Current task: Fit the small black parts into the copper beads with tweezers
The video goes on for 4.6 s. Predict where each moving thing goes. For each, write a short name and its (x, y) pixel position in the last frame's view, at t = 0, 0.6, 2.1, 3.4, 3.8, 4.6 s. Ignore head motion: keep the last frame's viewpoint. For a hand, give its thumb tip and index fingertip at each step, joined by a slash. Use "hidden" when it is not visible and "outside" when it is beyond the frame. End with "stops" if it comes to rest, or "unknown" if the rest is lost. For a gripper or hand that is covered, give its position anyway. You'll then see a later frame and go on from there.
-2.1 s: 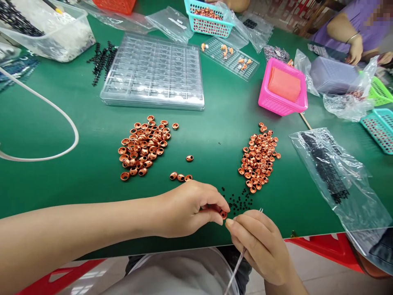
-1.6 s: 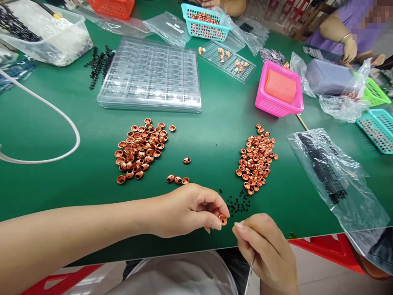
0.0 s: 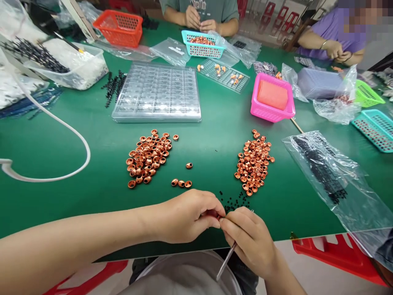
metal tweezers: (230, 254) (283, 241) (281, 214) (254, 213) stops
copper bead: (219, 217) hidden (184, 172) stops
left hand: (217, 221)/(223, 224) (185, 181)/(194, 177) (210, 197)/(214, 193) (212, 191)/(218, 192) (211, 191)/(218, 192) (207, 197)/(215, 201)
right hand: (226, 230)/(218, 224) (262, 217)/(267, 221) (262, 209)/(265, 201) (235, 207)/(234, 200) stops

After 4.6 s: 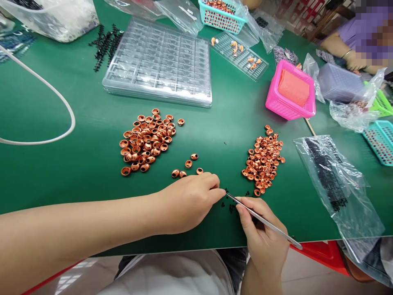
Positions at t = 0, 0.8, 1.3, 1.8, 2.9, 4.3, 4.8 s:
metal tweezers: (263, 220) (261, 222) (265, 221) (262, 221) (264, 241) (262, 247) (259, 247)
copper bead: hidden hidden hidden (214, 189) (223, 204) (223, 200) (224, 201)
left hand: (212, 195)/(220, 199) (209, 196)/(219, 199) (218, 193)/(223, 194) (217, 192)/(226, 194) (222, 209)/(231, 204) (222, 205)/(227, 203) (222, 203)/(229, 202)
right hand: (241, 209)/(240, 203) (239, 211)/(238, 203) (242, 209)/(242, 202) (241, 209)/(241, 202) (240, 223)/(243, 221) (240, 225)/(242, 221) (236, 226)/(240, 221)

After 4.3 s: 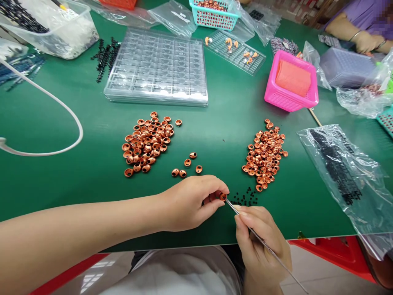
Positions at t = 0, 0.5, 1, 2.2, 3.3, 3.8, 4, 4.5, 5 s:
metal tweezers: (263, 242) (260, 242) (259, 241) (258, 244) (264, 248) (284, 243) (285, 243) (278, 246) (279, 247)
copper bead: (223, 197) (223, 197) (223, 197) (223, 197) (222, 203) (228, 208) (227, 207) (224, 201) hidden
left hand: (222, 201)/(227, 200) (222, 200)/(228, 198) (221, 201)/(227, 199) (222, 200)/(227, 199) (221, 203)/(227, 208) (227, 213)/(231, 213) (227, 214)/(231, 212) (224, 205)/(228, 203) (207, 176)/(213, 166)
right hand: (241, 221)/(241, 217) (237, 222)/(239, 217) (237, 223)/(239, 217) (237, 223)/(239, 219) (238, 223)/(238, 220) (257, 224)/(264, 226) (258, 225)/(265, 225) (248, 225)/(255, 225) (247, 226)/(255, 227)

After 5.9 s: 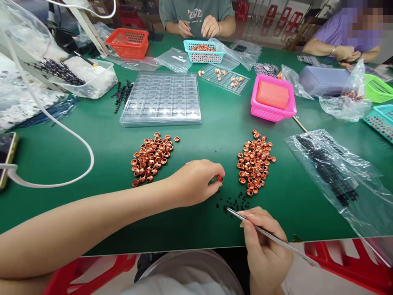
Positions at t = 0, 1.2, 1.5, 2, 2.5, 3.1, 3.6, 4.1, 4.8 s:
metal tweezers: (271, 236) (251, 209) (250, 210) (254, 217) (250, 231) (249, 232) stops
copper bead: (220, 177) (212, 193) (212, 192) (212, 194) (214, 200) stops
left hand: (218, 184)/(220, 182) (208, 194)/(212, 195) (208, 195)/(212, 195) (209, 196)/(214, 194) (212, 201)/(216, 199) stops
right hand: (245, 222)/(248, 219) (232, 200)/(231, 195) (231, 202)/(230, 196) (234, 206)/(231, 202) (228, 218)/(226, 213) (227, 219)/(224, 212) stops

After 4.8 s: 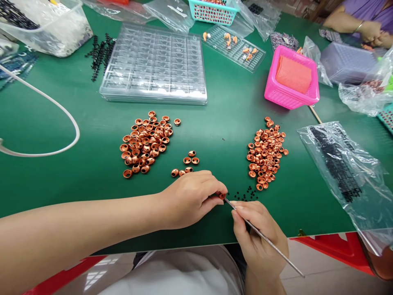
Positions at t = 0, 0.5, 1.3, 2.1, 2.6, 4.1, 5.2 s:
metal tweezers: (263, 237) (270, 232) (300, 235) (303, 234) (276, 217) (268, 223) (276, 230)
copper bead: (222, 196) (223, 205) hidden hidden (199, 156) stops
left hand: (222, 198)/(226, 197) (221, 203)/(225, 209) (191, 169)/(197, 170) (248, 177)/(245, 179) (213, 189)/(218, 191) (215, 194)/(219, 195) (217, 194)/(222, 196)
right hand: (236, 216)/(235, 212) (241, 217)/(242, 214) (267, 214)/(273, 214) (273, 215)/(280, 215) (248, 207)/(249, 203) (241, 211)/(240, 207) (247, 213)/(249, 213)

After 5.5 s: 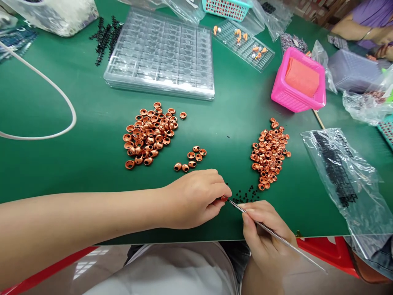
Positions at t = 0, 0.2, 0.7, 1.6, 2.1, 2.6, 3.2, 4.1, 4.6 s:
metal tweezers: (275, 235) (273, 236) (271, 238) (265, 244) (266, 245) (267, 245) (276, 243) (294, 238) (292, 239)
copper bead: (224, 198) (224, 198) (225, 198) (226, 196) (226, 197) (226, 197) (227, 204) (227, 194) (210, 173)
left hand: (222, 199)/(228, 202) (222, 200)/(230, 201) (223, 201)/(232, 199) (225, 198)/(230, 198) (225, 199)/(230, 199) (224, 198)/(230, 200) (221, 203)/(231, 209) (225, 197)/(231, 199) (213, 176)/(220, 169)
right hand: (245, 216)/(249, 215) (242, 216)/(244, 212) (240, 216)/(242, 213) (237, 216)/(239, 214) (238, 218)/(240, 216) (238, 217)/(239, 214) (244, 221)/(246, 218) (263, 218)/(272, 220) (258, 220)/(272, 220)

